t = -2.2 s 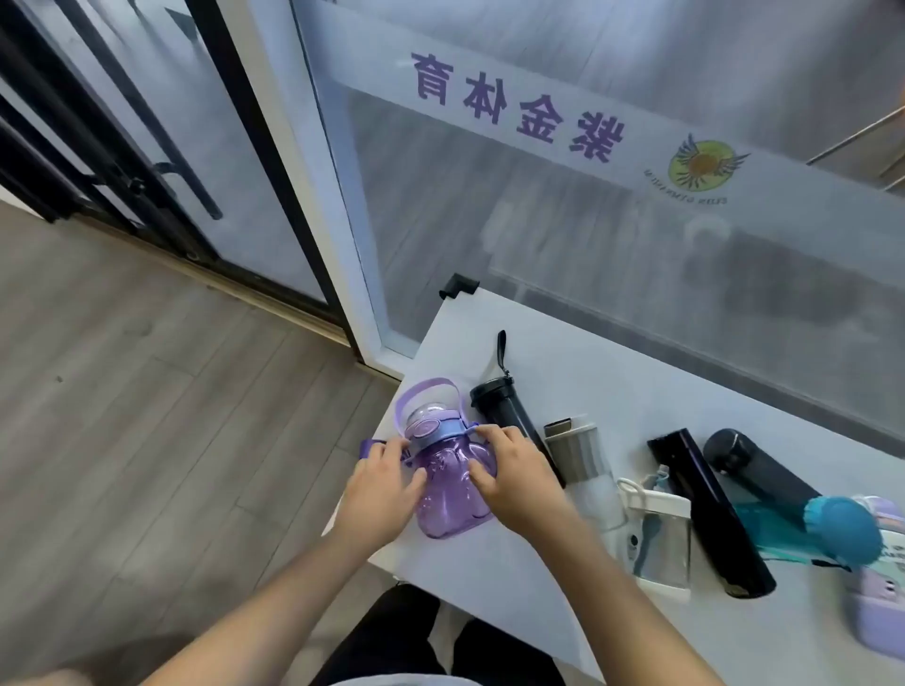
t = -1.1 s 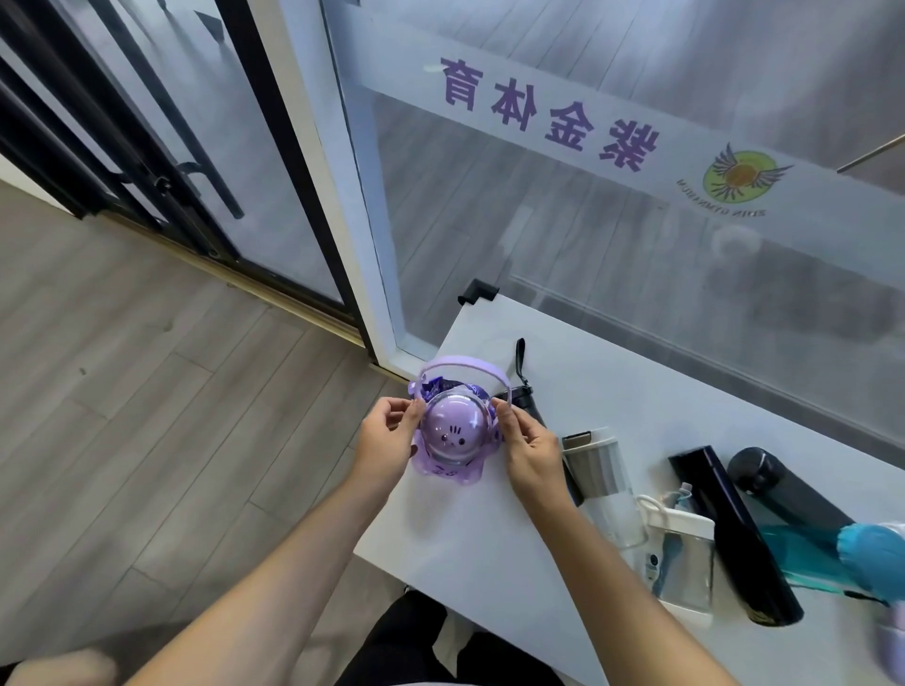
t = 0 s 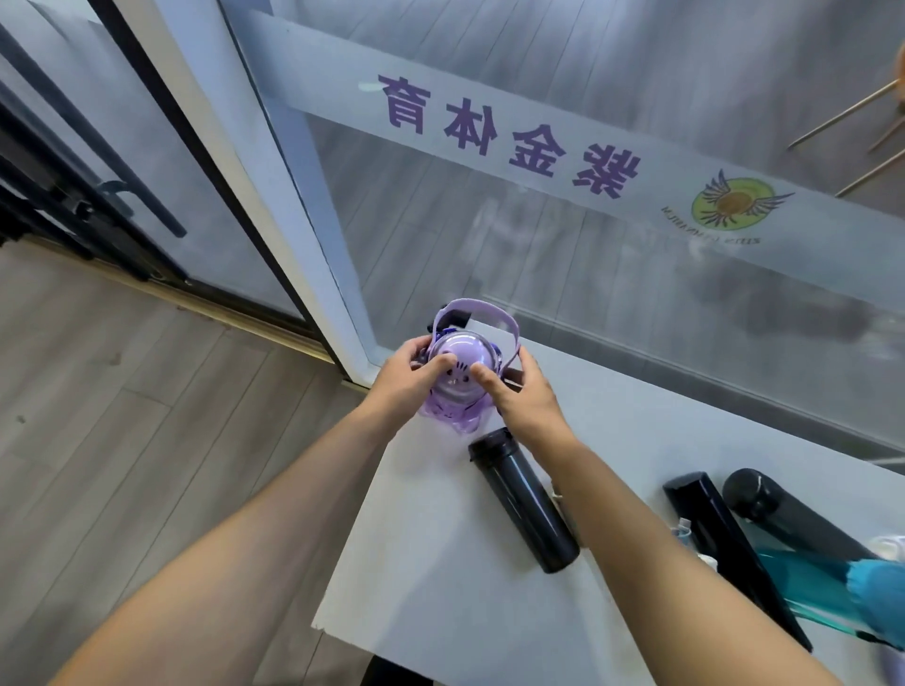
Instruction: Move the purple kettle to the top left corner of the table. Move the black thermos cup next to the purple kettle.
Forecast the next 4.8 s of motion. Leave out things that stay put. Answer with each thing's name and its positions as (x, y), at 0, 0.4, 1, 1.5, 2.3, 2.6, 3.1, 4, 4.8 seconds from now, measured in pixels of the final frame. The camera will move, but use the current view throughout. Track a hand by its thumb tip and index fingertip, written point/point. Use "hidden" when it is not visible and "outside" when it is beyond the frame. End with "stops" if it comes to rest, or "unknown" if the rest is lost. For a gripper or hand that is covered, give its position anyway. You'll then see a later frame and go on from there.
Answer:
large purple kettle with handle: (461, 375) (475, 351) stops
black cup with wrist strap: (523, 499) (523, 499) (523, 499) (521, 495) (536, 475) (567, 422) (597, 378) (583, 379) (584, 379)
transparent cup with beige lid: (595, 536) (595, 536) (595, 536) (595, 536) (595, 536) (595, 536) (595, 536) (595, 536) (560, 567)
left hand: (458, 358)/(443, 343) (470, 329)/(459, 316) (477, 324)/(448, 310) (436, 456)/(435, 437) (446, 517)/(452, 490) (462, 524)/(466, 497) (553, 595)/(563, 518) (546, 567)/(563, 509) (488, 580)/(504, 518)
right hand: (469, 368)/(496, 344) (487, 333)/(508, 318) (501, 333)/(529, 320) (483, 448)/(518, 413) (521, 456)/(562, 402) (554, 431)/(589, 379) (586, 387)/(614, 334) (572, 391)/(599, 336) (519, 537)/(548, 479)

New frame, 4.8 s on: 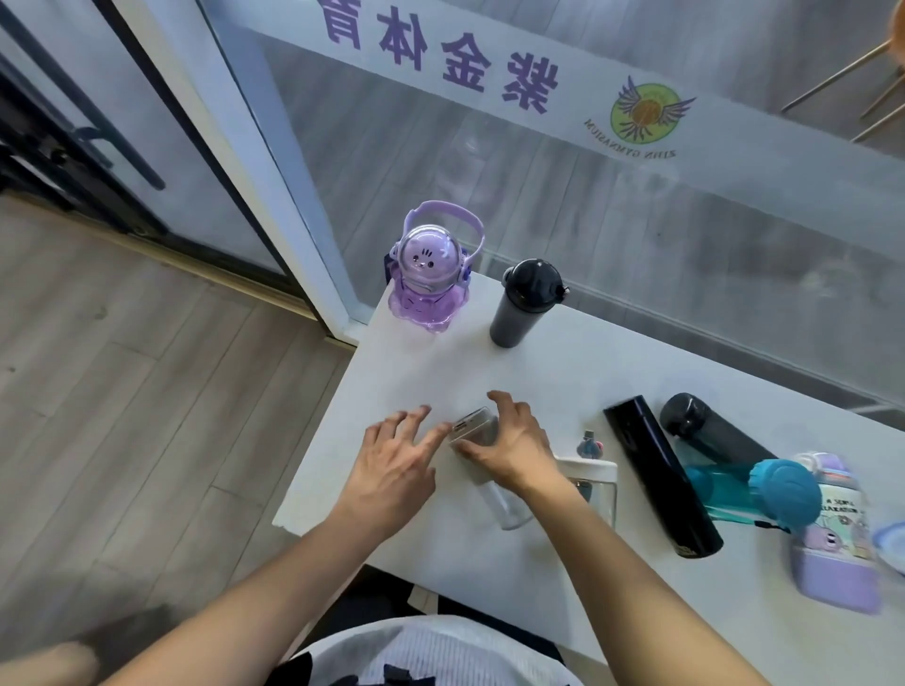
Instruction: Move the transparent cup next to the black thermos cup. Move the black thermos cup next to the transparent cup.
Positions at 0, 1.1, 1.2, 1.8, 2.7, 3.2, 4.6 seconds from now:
transparent cup with beige lid: (491, 464) (587, 390) (601, 379) (627, 341) (629, 343) (627, 340) (606, 344)
dark gray cup with black lid: (713, 431) (713, 431) (713, 431) (713, 431) (713, 431) (713, 431) (745, 407)
left hand: (426, 477)/(444, 424) (465, 462)/(474, 426) (481, 467)/(488, 429) (543, 479)/(547, 443) (613, 407)/(641, 355) (624, 368)/(648, 316) (690, 430)/(653, 394)
right hand: (457, 440)/(490, 394) (568, 417)/(599, 359) (585, 406)/(609, 347) (599, 364)/(626, 307) (727, 393)/(750, 363) (734, 410)/(734, 394) (711, 411)/(730, 367)

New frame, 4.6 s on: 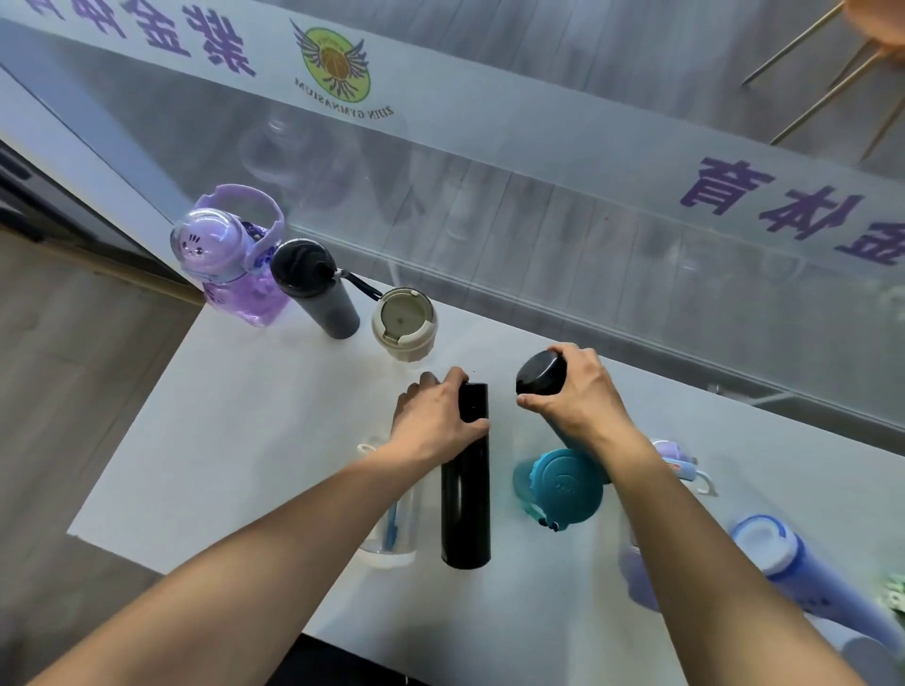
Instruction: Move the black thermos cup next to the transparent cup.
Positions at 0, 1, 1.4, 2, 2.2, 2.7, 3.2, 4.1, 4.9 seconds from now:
dark gray cup with black lid: (554, 392) (493, 366) (493, 364) (484, 370) (484, 370) (484, 370) (499, 366) (509, 362) (506, 356)
tall glossy black thermos: (465, 475) (445, 539) (444, 549) (444, 552) (437, 533) (475, 468) (584, 410) (602, 387) (598, 387)
left hand: (488, 420)/(463, 381) (460, 562)/(472, 473) (454, 572)/(469, 485) (453, 575)/(476, 485) (457, 561)/(457, 441) (447, 483)/(467, 382) (453, 410)/(511, 352) (502, 379)/(533, 326) (507, 382)/(534, 320)
right hand: (516, 398)/(549, 349) (478, 377)/(519, 324) (477, 375)/(517, 324) (502, 425)/(530, 381) (455, 523)/(491, 466) (456, 498)/(514, 437) (568, 422)/(622, 377) (588, 399)/(634, 352) (587, 400)/(640, 351)

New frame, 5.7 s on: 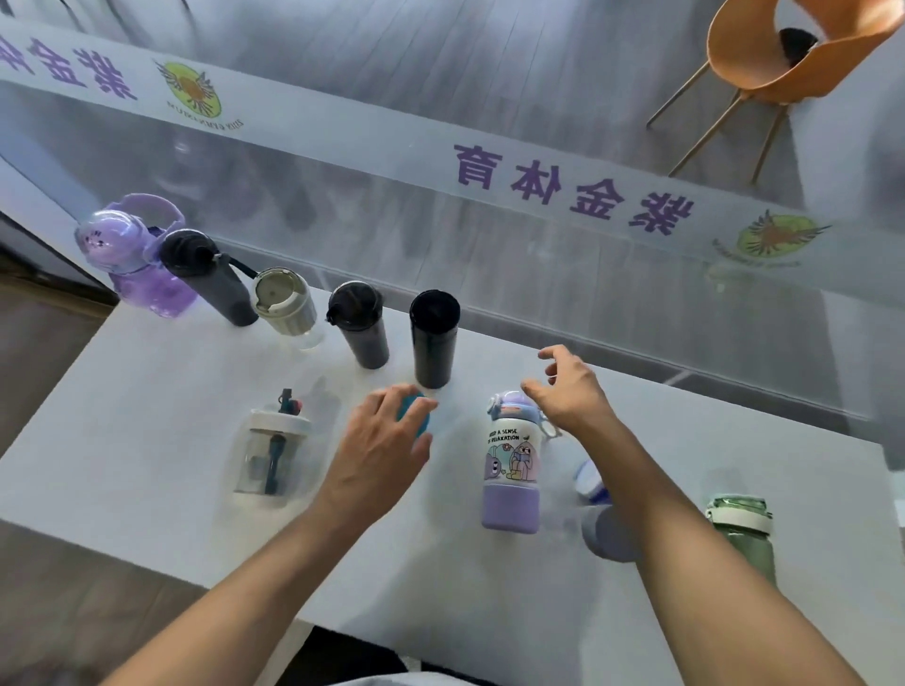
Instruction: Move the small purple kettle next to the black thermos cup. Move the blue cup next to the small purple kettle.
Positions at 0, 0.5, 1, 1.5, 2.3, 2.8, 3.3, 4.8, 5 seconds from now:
small purple cartoon kettle: (513, 461) (514, 461) (525, 459) (518, 383) (512, 368) stops
blue cup with pale lid: (591, 484) (591, 484) (591, 484) (591, 484) (591, 484) (591, 484) (591, 484) (608, 391) (607, 392)
left hand: (422, 434)/(429, 405) (402, 454)/(424, 415) (403, 463)/(424, 421) (398, 471)/(425, 425) (407, 458)/(425, 420) (465, 449)/(479, 420) (535, 490)/(542, 464) (518, 510)/(517, 484) (521, 510)/(521, 484)
right hand: (525, 382)/(541, 357) (493, 418)/(518, 406) (513, 412)/(547, 396) (502, 384)/(542, 342) (494, 364)/(538, 327) (597, 435)/(623, 400) (674, 507)/(684, 480) (592, 409)/(625, 359) (589, 410)/(624, 363)

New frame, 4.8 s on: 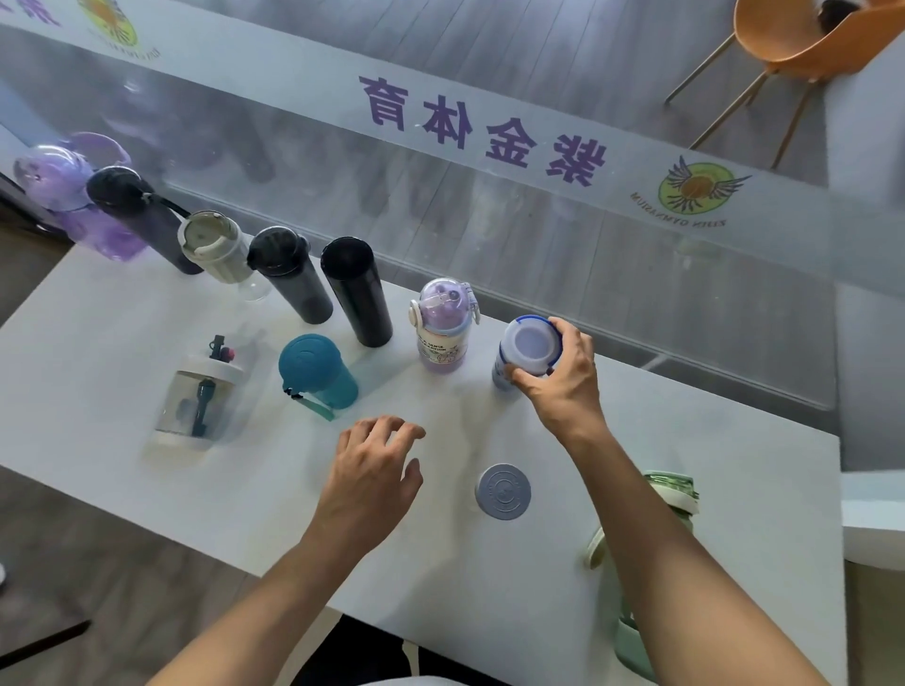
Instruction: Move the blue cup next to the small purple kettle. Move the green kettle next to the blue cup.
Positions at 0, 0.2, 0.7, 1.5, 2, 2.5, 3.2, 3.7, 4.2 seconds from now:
green bottle with strap: (651, 566) (651, 566) (651, 566) (671, 536) (644, 406) (636, 388) (628, 393) stops
clear bottle with gray cap: (501, 491) (501, 491) (501, 491) (499, 479) (499, 481) (502, 482) (501, 483) (507, 485) (600, 503)
left hand: (413, 464)/(417, 438) (415, 463)/(420, 438) (520, 510)/(520, 455) (519, 511)/(535, 467) (516, 516)/(532, 472) (516, 513)/(531, 471) (517, 514)/(530, 470) (511, 532)/(532, 463) (569, 540)/(589, 485)
right hand: (506, 370)/(548, 322) (503, 371)/(547, 326) (555, 405)/(611, 359) (651, 469)/(713, 466) (614, 399)/(680, 376) (612, 386)/(681, 368) (604, 396)/(694, 374) (499, 532)/(531, 483) (574, 532)/(619, 504)

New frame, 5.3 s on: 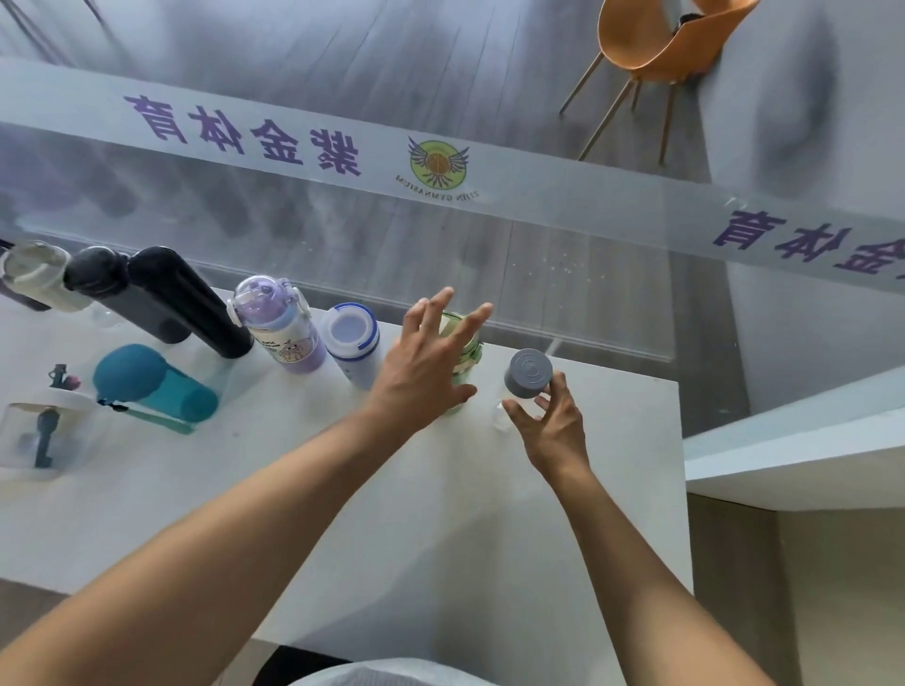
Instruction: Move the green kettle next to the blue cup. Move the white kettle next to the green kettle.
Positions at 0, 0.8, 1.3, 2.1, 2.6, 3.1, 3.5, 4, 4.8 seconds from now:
green bottle with strap: (457, 361) (447, 357) (447, 359) (437, 357) stops
teal bottle with round lid: (153, 383) (153, 383) (153, 383) (153, 383) (153, 383) (153, 383) (151, 380) (170, 399) (313, 449)
clear straw cup with white lid: (38, 431) (38, 431) (38, 431) (38, 431) (38, 431) (38, 431) (34, 417) (76, 417) (204, 447)
left hand: (468, 393)/(482, 310) (445, 368)/(464, 315) (445, 374)/(467, 305) (394, 438)/(391, 400) (243, 475)/(236, 444) (58, 476)/(52, 451) (10, 438)/outside (58, 410)/(38, 380) (181, 471)/(153, 382)
right hand: (505, 400)/(535, 373) (499, 391)/(530, 363) (498, 393)/(529, 365) (494, 413)/(517, 376) (307, 439)/(314, 398) (112, 431)/(123, 388) (83, 400)/(128, 339) (111, 425)/(136, 359) (258, 468)/(310, 415)

